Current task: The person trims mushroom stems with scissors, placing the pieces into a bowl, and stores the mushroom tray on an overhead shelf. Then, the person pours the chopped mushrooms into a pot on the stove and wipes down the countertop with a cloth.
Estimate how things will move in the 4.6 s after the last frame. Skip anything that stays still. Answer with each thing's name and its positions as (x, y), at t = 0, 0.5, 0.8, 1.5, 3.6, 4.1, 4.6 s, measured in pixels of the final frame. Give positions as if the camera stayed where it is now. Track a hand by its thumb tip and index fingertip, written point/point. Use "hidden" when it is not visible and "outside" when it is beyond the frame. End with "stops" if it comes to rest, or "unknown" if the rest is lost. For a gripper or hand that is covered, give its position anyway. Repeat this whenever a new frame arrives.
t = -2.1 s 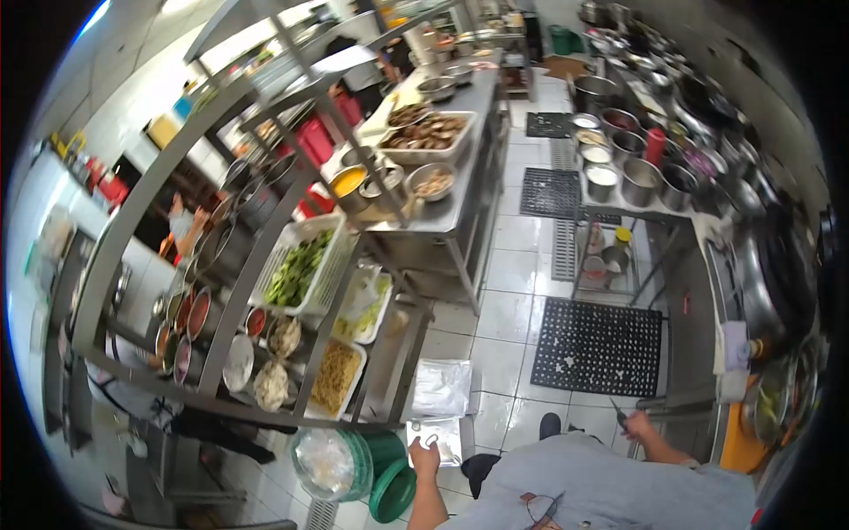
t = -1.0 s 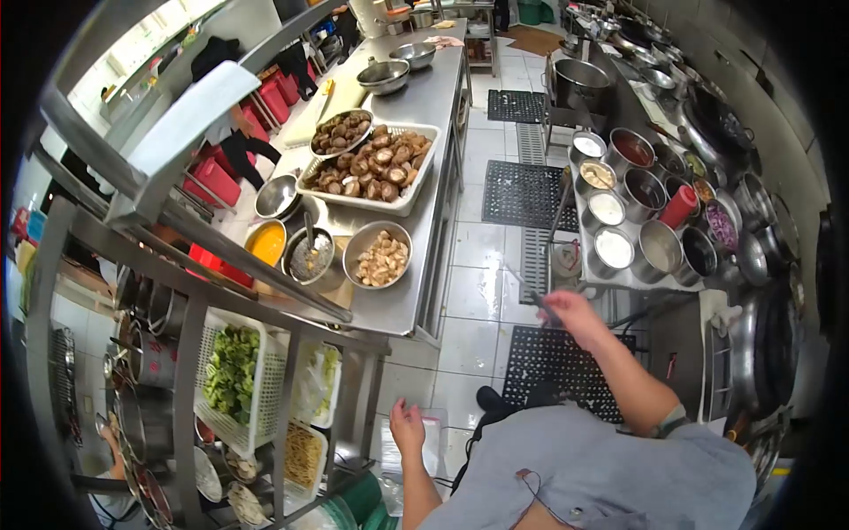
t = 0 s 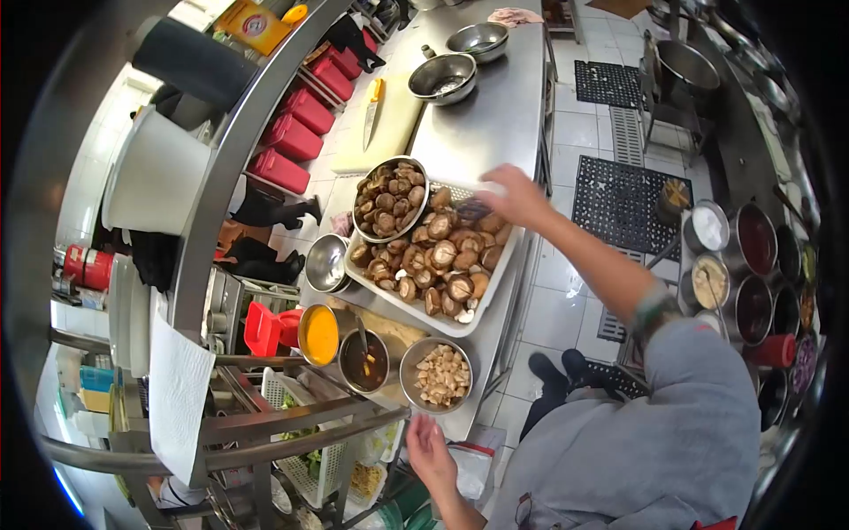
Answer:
dark-handled scissors: (470, 207) (471, 205) (471, 205) (557, 75) hidden hidden hidden
white plastic mushroom tray: (435, 257) (433, 257) (437, 249) (508, 146) hidden hidden hidden
steel bowl of mushroom caps: (390, 199) (390, 199) (390, 199) (443, 59) hidden hidden hidden
left hand: (435, 427)/(416, 415) (403, 289)/(401, 283) (404, 286)/(387, 270) (440, 196)/(422, 168) unknown
right hand: (479, 199)/(485, 181) (511, 268)/(507, 236) (513, 240)/(517, 194) (615, 143)/(616, 115) unknown

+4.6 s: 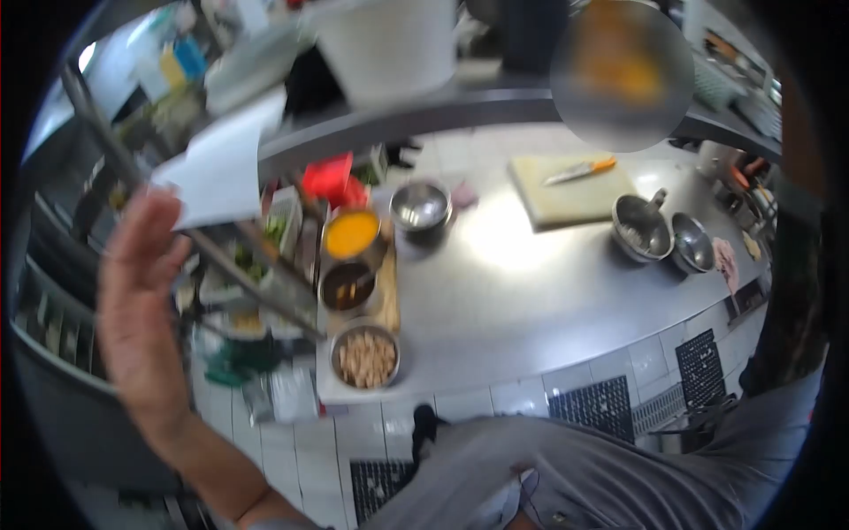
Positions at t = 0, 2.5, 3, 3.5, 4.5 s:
small steel bowl for mushroom pieces: (365, 358) hidden hidden hidden (326, 429)

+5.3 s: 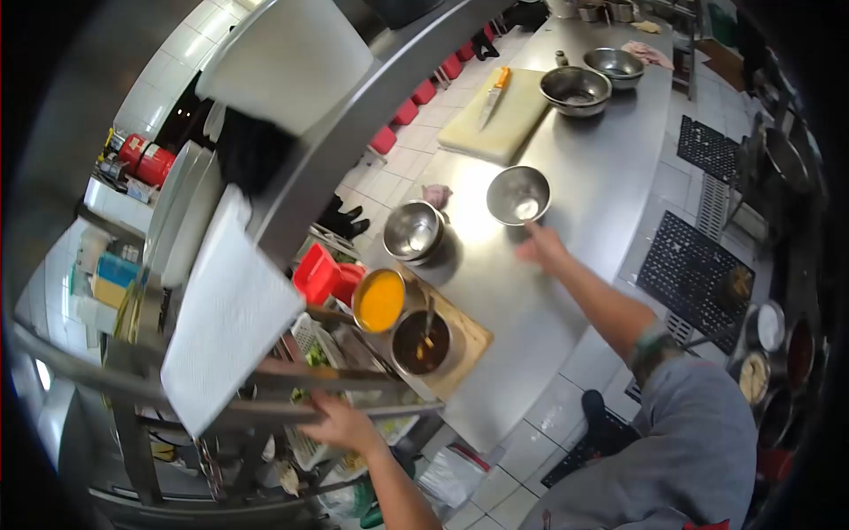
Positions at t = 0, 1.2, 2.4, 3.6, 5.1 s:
small steel bowl for mushroom pieces: (519, 196) (523, 169) stops
purple cloth: (436, 196) (462, 195) (457, 432) (621, 169) (568, 197)
left hand: (312, 388)/(297, 393) (311, 407)/(293, 414) (327, 391)/(299, 391) (316, 395)/(299, 398) (499, 514)/(495, 501)
right hand: (524, 224)/(520, 233) (456, 221)/(450, 193) (467, 460)/(462, 458) (619, 189)/(620, 175) outside

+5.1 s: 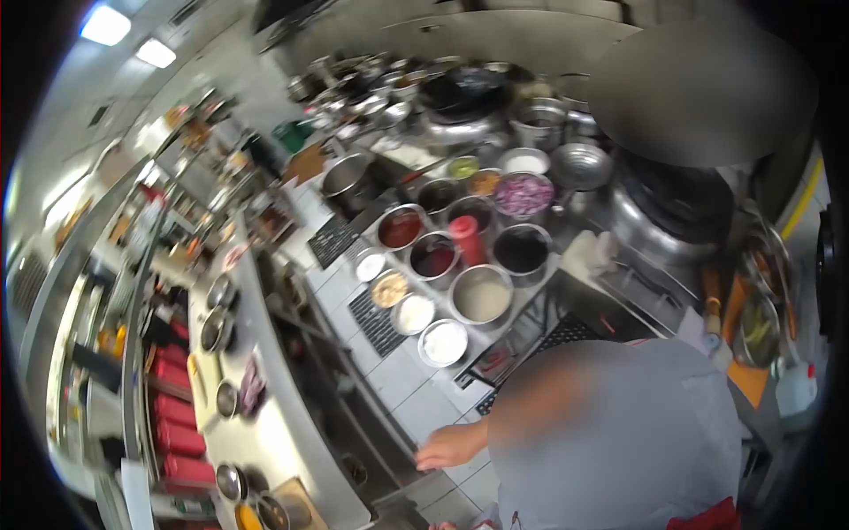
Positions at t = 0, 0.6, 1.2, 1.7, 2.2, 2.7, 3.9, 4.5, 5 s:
left hand: (445, 523)/(432, 523) (456, 423)/(447, 415) (417, 454)/(408, 449) (367, 447)/(363, 442) (313, 400)/(309, 396) (261, 358)/(259, 359) (241, 232)/(241, 233) (251, 180)/(251, 181) (249, 169)/(249, 170)
right hand: (422, 471)/(429, 464) (538, 354)/(534, 356) (448, 400)/(445, 394) (358, 422)/(357, 418) (318, 306)/(318, 312) (252, 297)/(257, 298) (259, 208)/(262, 209) (288, 164)/(291, 165) (265, 154)/(267, 154)

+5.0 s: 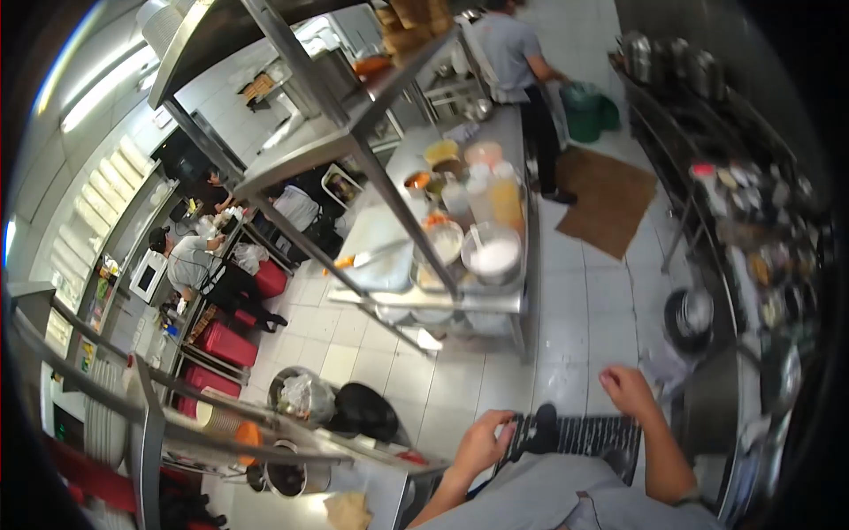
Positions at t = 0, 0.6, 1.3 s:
left hand: (512, 420)/(510, 409) (589, 224)/(587, 222) (556, 129)/(554, 130)
right hand: (604, 379)/(606, 378) (658, 268)/(661, 275) (613, 159)/(617, 163)

